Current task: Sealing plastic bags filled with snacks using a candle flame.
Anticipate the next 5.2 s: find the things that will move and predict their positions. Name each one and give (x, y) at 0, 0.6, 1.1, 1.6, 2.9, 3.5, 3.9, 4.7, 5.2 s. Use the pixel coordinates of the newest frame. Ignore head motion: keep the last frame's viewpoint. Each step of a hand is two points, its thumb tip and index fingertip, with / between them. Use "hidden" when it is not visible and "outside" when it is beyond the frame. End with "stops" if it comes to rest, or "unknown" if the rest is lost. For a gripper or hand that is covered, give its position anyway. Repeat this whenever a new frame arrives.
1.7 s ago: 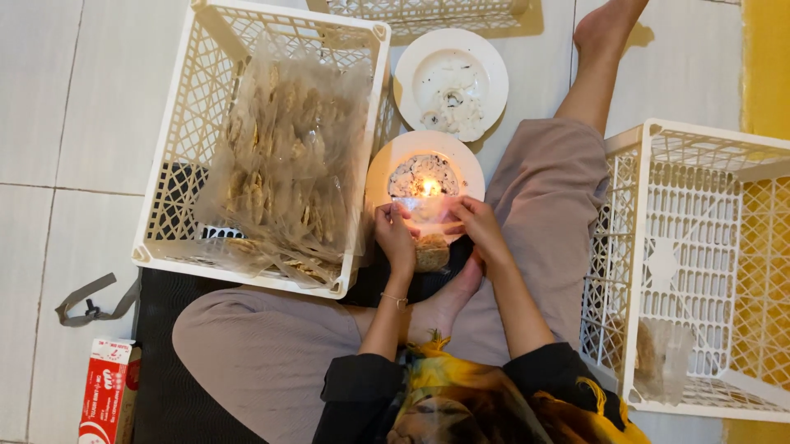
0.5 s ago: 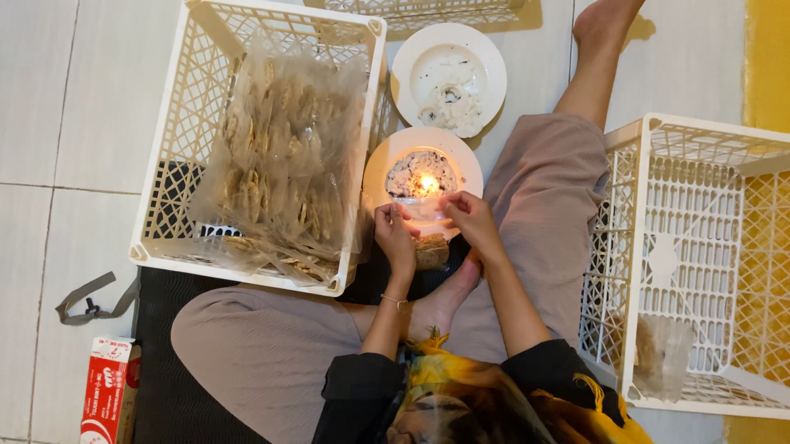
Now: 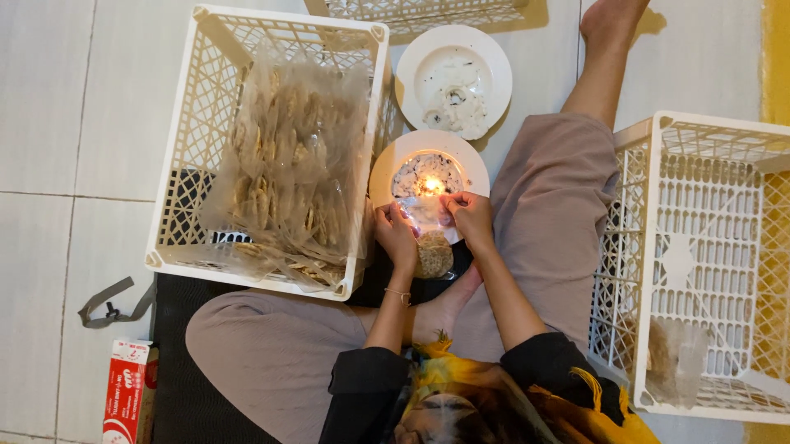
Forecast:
left hand: (393, 202)/(400, 208) (395, 196)/(399, 201) (399, 194)/(403, 199) (400, 194)/(404, 198) (407, 209)/(411, 215) (410, 210)/(413, 214) (407, 208)/(410, 213) (401, 196)/(402, 203) (402, 188)/(402, 194)

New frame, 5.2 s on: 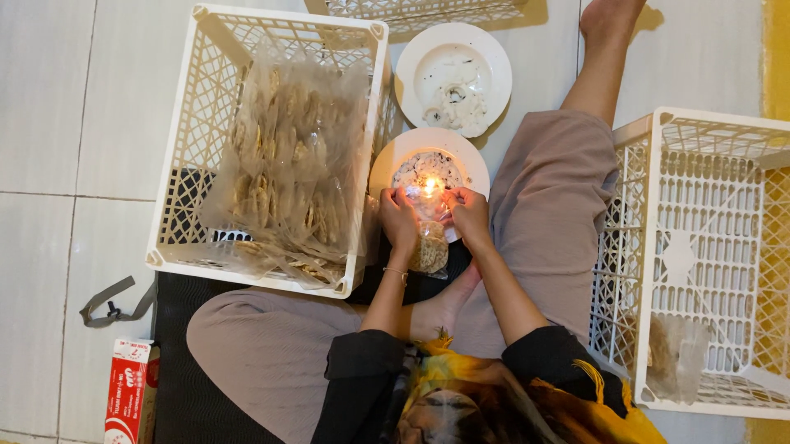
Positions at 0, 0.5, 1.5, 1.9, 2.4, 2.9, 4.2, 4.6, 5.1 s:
clear plastic bag of snacks: (430, 239) (432, 242) (430, 254) (430, 258) (430, 252) (430, 244) (429, 240) (430, 240) (428, 247)
left hand: (401, 187)/(402, 193) (405, 187)/(408, 194) (409, 210)/(412, 214) (411, 211)/(413, 214) (409, 212)/(408, 215) (401, 201)/(405, 207) (405, 185)/(408, 193) (405, 188)/(409, 195) (413, 199)/(415, 206)
right hand: (444, 191)/(439, 197) (449, 194)/(445, 198) (430, 214)/(430, 209) (432, 214)/(433, 211) (436, 210)/(436, 207) (445, 202)/(444, 205) (448, 189)/(445, 195) (449, 193)/(446, 198) (437, 206)/(440, 211)

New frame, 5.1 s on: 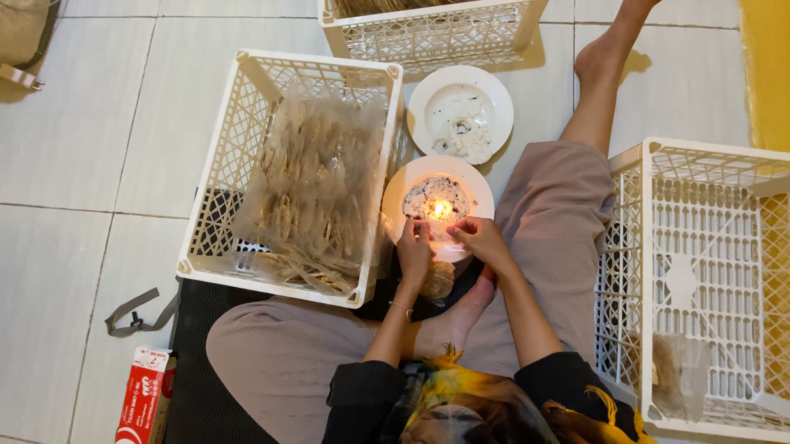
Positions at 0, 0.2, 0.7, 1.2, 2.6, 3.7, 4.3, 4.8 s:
right hand: (448, 228)/(451, 234) (449, 227)/(451, 232) (445, 228)/(447, 231) (452, 230)/(451, 211) (457, 217)/(456, 208) (460, 215)/(461, 208) (460, 215)/(461, 208) (453, 227)/(452, 224)

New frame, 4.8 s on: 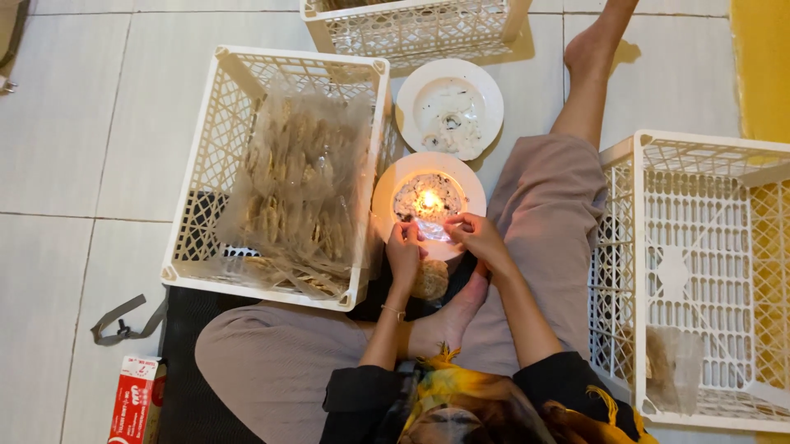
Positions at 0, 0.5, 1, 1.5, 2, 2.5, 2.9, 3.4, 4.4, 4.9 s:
left hand: (414, 223)/(418, 228) (425, 228)/(427, 233) (427, 227)/(428, 232) (431, 230)/(429, 235) (431, 232)/(428, 234) (425, 229)/(424, 234) (416, 229)/(418, 232) stops
right hand: (445, 227)/(444, 223) (438, 235)/(442, 238) (437, 231)/(440, 232) (438, 232)/(440, 232) (437, 228)/(437, 228) (437, 230)/(438, 229) (468, 218)/(471, 208) (467, 215)/(478, 187) (471, 231)/(490, 197) (464, 222)/(468, 221)

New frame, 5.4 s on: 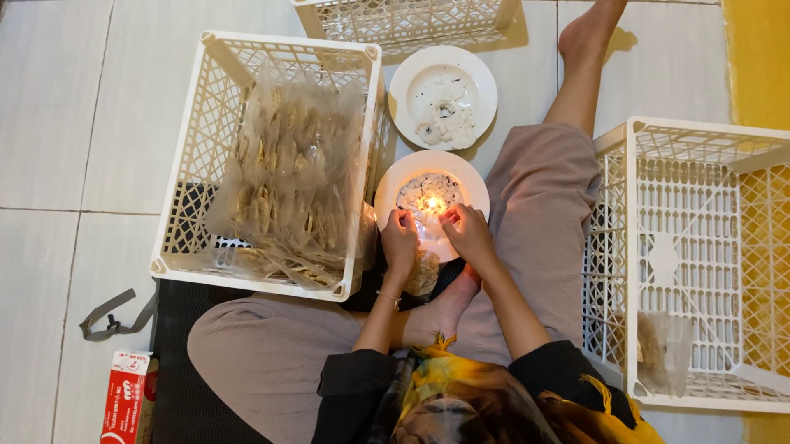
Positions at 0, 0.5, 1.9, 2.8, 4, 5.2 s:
clear plastic bag of snacks: (423, 260) (425, 260) (429, 267) (427, 280) (421, 278) (419, 260)
left hand: (411, 211)/(411, 217) (417, 211)/(418, 219) (433, 221)/(429, 227) (427, 239)/(424, 244) (411, 241)/(413, 244) (402, 249)/(382, 236)
right hand: (442, 218)/(449, 217) (449, 219)/(452, 219) (444, 225)/(449, 229) (428, 235)/(430, 239) (407, 228)/(399, 222) (438, 248)/(423, 241)

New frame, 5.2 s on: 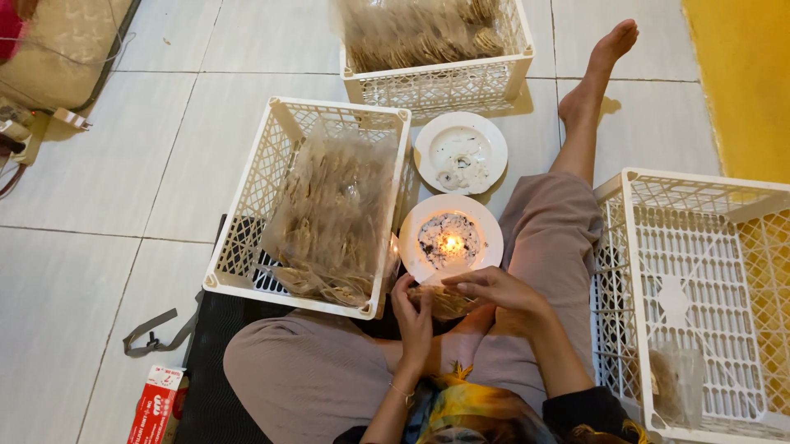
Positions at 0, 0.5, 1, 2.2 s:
clear plastic bag of snacks: (442, 300) (448, 306) (452, 311) (467, 311)
left hand: (426, 289)/(408, 277) (420, 286)/(428, 294) (421, 286)/(429, 300) (435, 286)/(446, 296)
right hand: (460, 288)/(446, 283) (476, 284)/(465, 285) (485, 291)/(487, 291) (506, 296)/(509, 299)

